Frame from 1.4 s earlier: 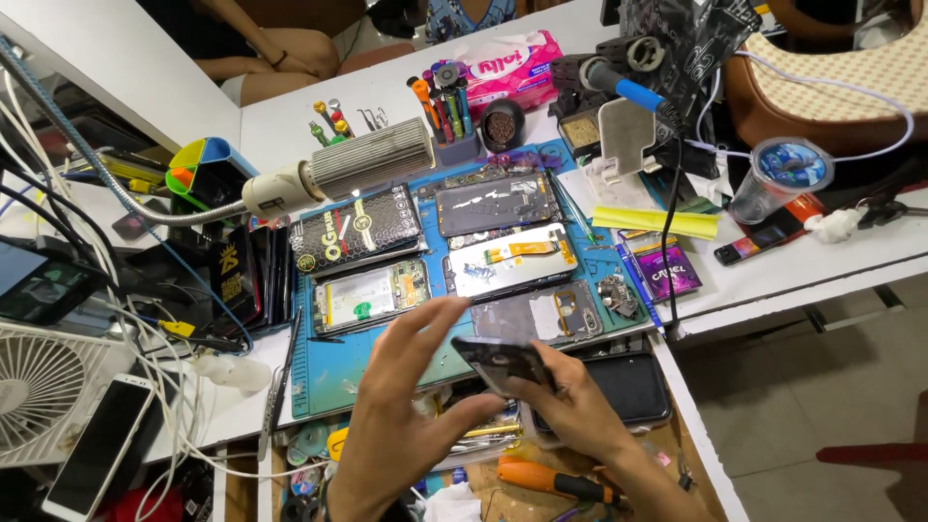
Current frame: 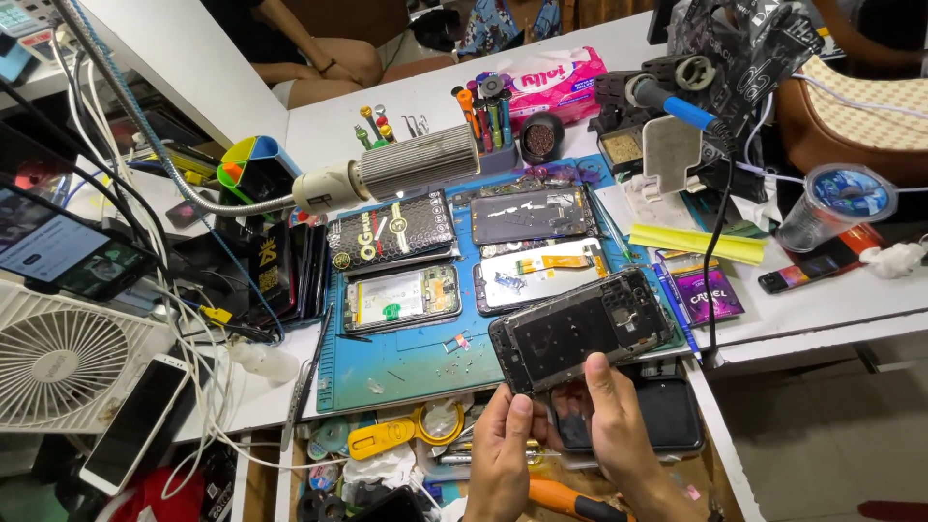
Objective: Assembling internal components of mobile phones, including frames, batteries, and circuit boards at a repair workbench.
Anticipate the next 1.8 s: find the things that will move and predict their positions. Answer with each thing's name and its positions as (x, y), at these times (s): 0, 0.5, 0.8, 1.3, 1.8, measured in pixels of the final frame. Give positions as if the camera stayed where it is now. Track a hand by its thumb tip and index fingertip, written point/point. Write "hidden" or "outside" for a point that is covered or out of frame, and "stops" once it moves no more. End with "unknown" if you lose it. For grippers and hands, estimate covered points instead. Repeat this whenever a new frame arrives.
black phone frame: (579, 332) (573, 337) (570, 335) (545, 386) (529, 370)
left hand: (526, 396)/(541, 420) (518, 400)/(529, 425) (517, 401)/(542, 407) (395, 391)/(403, 360) (401, 442)/(407, 422)
right hand: (596, 353)/(569, 408) (587, 359)/(560, 418) (589, 356)/(562, 417) (563, 380)/(543, 385) (552, 363)/(553, 342)

